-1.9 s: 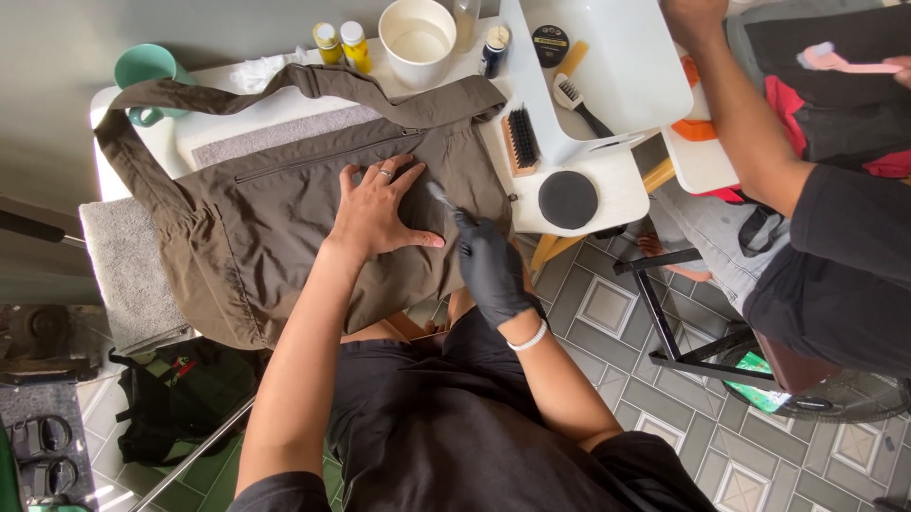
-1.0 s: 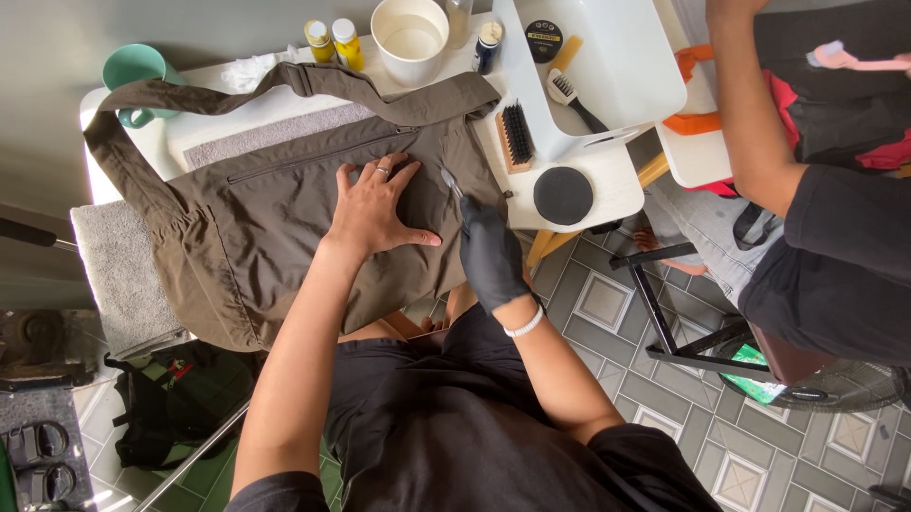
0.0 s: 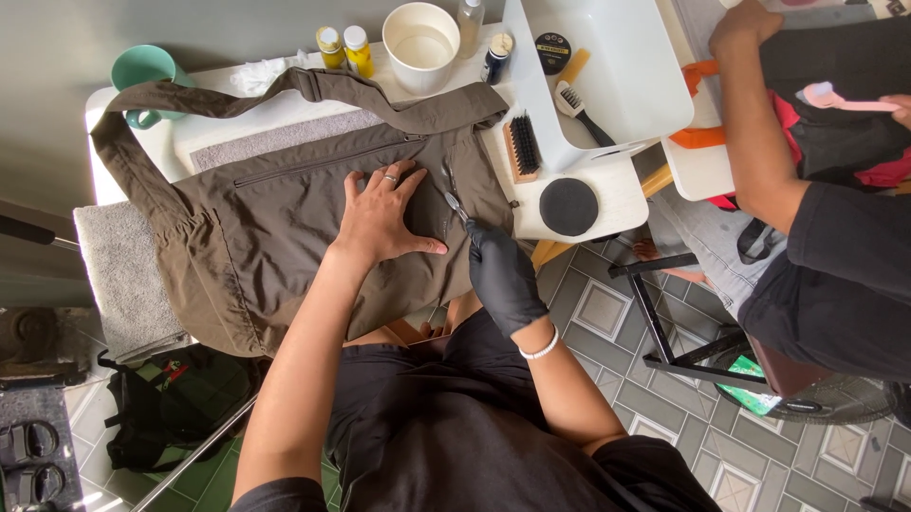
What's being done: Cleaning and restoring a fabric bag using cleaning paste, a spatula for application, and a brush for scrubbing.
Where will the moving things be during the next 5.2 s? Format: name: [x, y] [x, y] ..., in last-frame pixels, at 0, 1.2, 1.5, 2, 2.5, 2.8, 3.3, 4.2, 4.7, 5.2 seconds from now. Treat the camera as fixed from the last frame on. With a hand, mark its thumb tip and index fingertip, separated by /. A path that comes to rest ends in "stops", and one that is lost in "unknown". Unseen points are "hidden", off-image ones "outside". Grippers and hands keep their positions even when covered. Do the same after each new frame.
clear toothbrush: [461, 213] [454, 213] [462, 235] [467, 224] [464, 212] [471, 226] [474, 237] [458, 229] [466, 238] [443, 251]
right hand: [461, 233]/[464, 208] [466, 239]/[465, 217] [478, 263]/[463, 248] [466, 250]/[473, 222] [475, 258]/[476, 230] [480, 258]/[480, 232] [482, 275]/[482, 244] [476, 267]/[466, 237] [478, 273]/[471, 241] [464, 281]/[455, 251]

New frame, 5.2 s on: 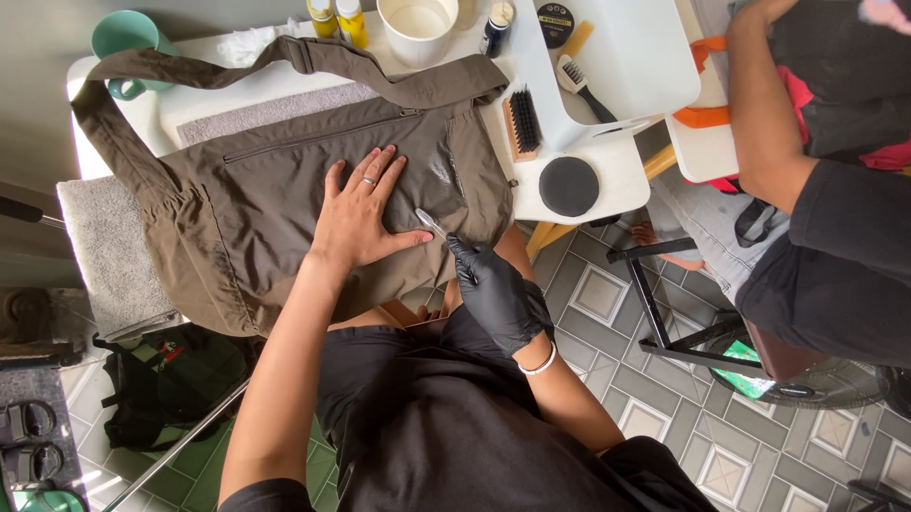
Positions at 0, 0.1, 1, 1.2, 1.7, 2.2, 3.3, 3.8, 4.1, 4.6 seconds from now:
clear toothbrush: [440, 232] [460, 206] [432, 9] [416, 47] [306, 220] [280, 294] [288, 309] [298, 274] [305, 298] [308, 275]
left hand: [433, 243]/[402, 161] [430, 244]/[398, 159] [271, 243]/[232, 219] [247, 247]/[211, 227] [248, 304]/[215, 305] [263, 315]/[221, 294] [238, 319]/[219, 303] [234, 319]/[216, 308] [269, 323]/[245, 319] [265, 330]/[251, 315]
right hand: [461, 262]/[452, 231] [475, 235]/[467, 209] [451, 18]/[452, 38] [442, 58]/[442, 93] [341, 233]/[322, 223] [308, 293]/[285, 287] [313, 302]/[294, 298] [326, 277]/[309, 274] [332, 293]/[316, 289] [336, 276]/[317, 272]

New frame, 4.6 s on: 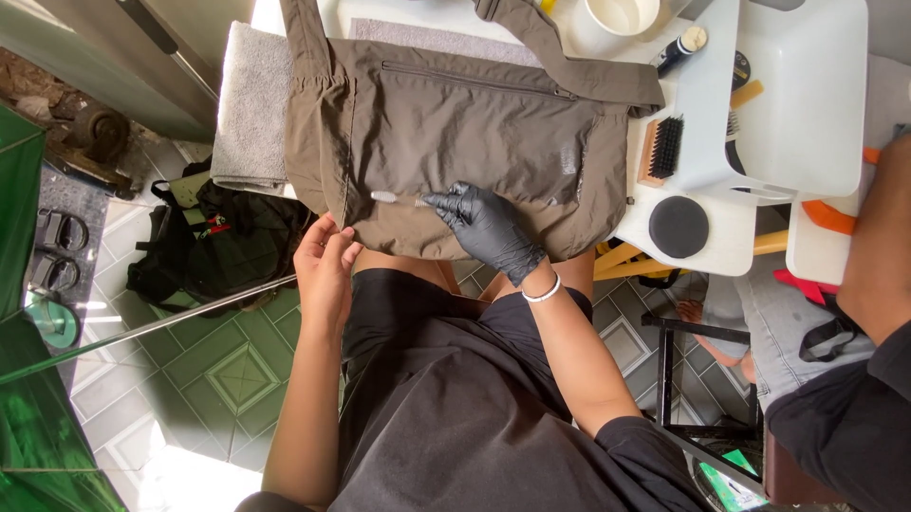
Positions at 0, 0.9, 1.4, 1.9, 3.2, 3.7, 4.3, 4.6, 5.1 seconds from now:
clear toothbrush: [414, 201] [431, 224] [440, 205] [444, 221] [463, 211] [471, 205] [483, 204] [484, 221] [486, 201]
left hand: [350, 233]/[341, 215] [353, 230]/[344, 209] [384, 237]/[354, 242] [399, 233]/[385, 230] [423, 239]/[410, 229] [433, 233]/[415, 222] [464, 229]/[422, 224] [466, 234]/[436, 242] [462, 234]/[450, 243]
right hand: [438, 213]/[423, 201] [448, 226]/[432, 218] [463, 215]/[451, 209] [466, 227]/[456, 218] [487, 219]/[472, 210] [494, 215]/[481, 204] [507, 213]/[496, 204] [504, 226]/[491, 219] [509, 210]/[494, 202]

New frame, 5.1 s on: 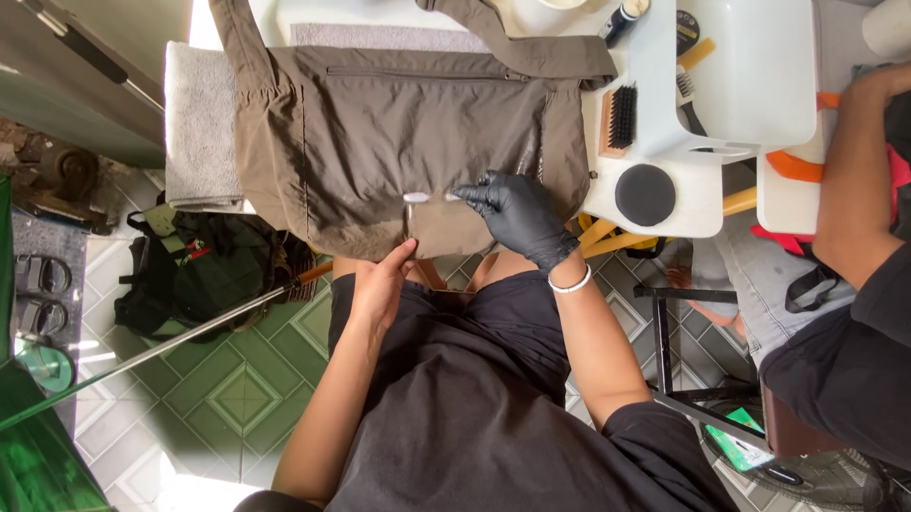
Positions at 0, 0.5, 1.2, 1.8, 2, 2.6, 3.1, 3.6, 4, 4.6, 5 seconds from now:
clear toothbrush: [447, 196] [446, 211] [462, 209] [464, 213] [461, 207] [574, 42] outside [556, 21] [470, 192] [477, 208] [476, 211]
left hand: [423, 232]/[416, 243] [428, 235]/[412, 247] [443, 237]/[437, 271] [450, 241]/[449, 262] [448, 243]/[448, 267] [449, 246]/[450, 249] [450, 245]/[453, 246] [452, 243]/[451, 240] [459, 251]/[431, 235] [458, 251]/[431, 237] [464, 247]/[448, 249]
right hand: [471, 203]/[455, 196] [463, 214]/[450, 206] [483, 208]/[469, 199] [484, 214]/[467, 206] [482, 211]/[467, 202] [602, 80]/[587, 47] outside/[572, 1] [570, 28]/[562, 33] [494, 196]/[483, 188] [496, 208]/[485, 205] [495, 209]/[483, 205]

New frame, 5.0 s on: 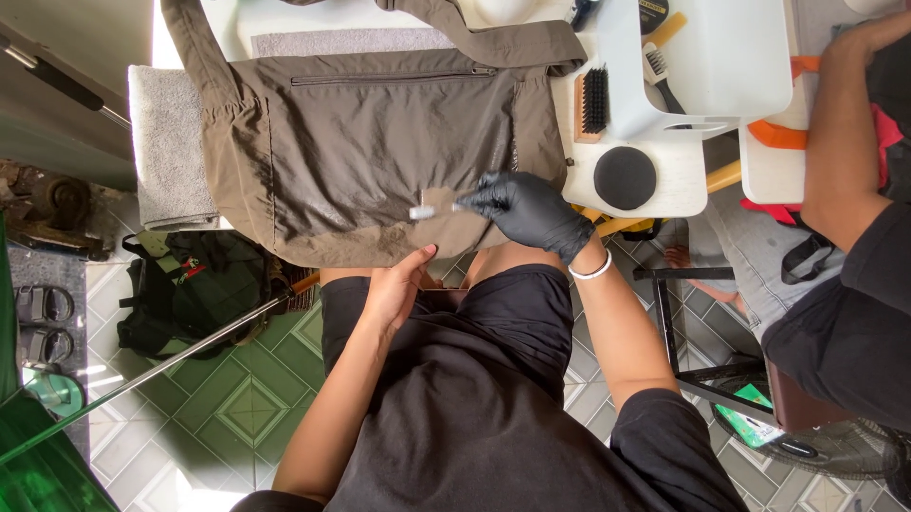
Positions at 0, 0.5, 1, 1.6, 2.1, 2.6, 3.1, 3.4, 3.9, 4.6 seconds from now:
clear toothbrush: [451, 208] [458, 188] [469, 213] [481, 211] [486, 185] [470, 208] [473, 186] [449, 214] [428, 208] [380, 217]
left hand: [441, 245]/[429, 248] [441, 244]/[428, 249] [441, 247]/[423, 247] [444, 250]/[436, 256] [442, 252]/[426, 248] [443, 248]/[433, 250] [433, 259]/[432, 270] [434, 255]/[432, 276] [400, 249]/[380, 264] [302, 244]/[298, 240]
right hand: [470, 204]/[458, 202] [485, 192]/[471, 188] [489, 211]/[474, 207] [497, 206]/[485, 204] [511, 189]/[494, 185] [487, 210]/[473, 206] [492, 189]/[481, 183] [463, 213]/[451, 208] [447, 210]/[437, 210] [405, 219]/[386, 218]

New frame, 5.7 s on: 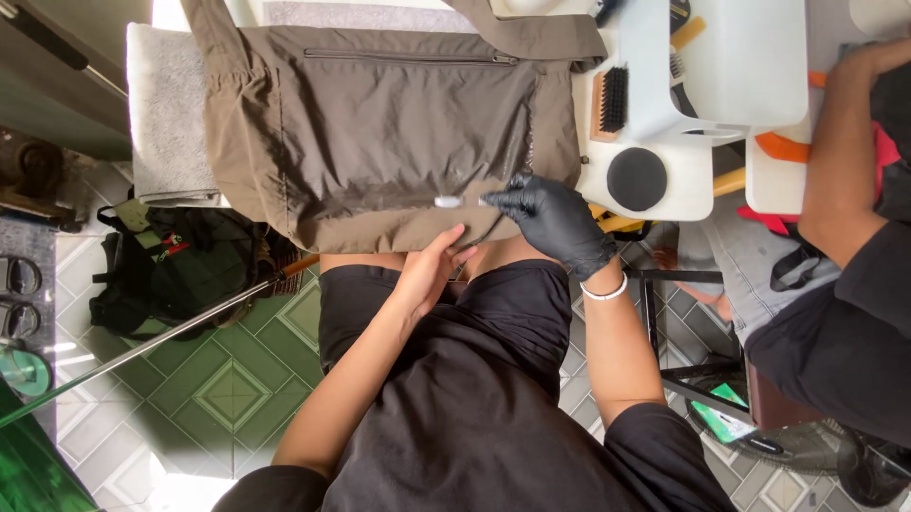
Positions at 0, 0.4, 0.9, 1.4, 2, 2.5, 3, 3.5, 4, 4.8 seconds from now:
clear toothbrush: [477, 202] [500, 200] [511, 203] [592, 11] outside [525, 167] [514, 185] [520, 195] [536, 183] [557, 183]
left hand: [457, 237]/[450, 234] [464, 242]/[457, 228] [494, 231]/[490, 226] [490, 219]/[499, 224] [497, 220]/[501, 237] [511, 213]/[492, 205] [505, 244]/[487, 228] [504, 241]/[486, 225] [496, 230]/[481, 225] [498, 233]/[481, 229]
right hand: [505, 204]/[484, 194] [529, 205]/[510, 194] [539, 203]/[521, 202] [618, 46]/[601, 10] outside [551, 173]/[544, 168] [535, 186]/[529, 184] [537, 197]/[530, 195] [556, 183]/[549, 183] [579, 184]/[568, 181]

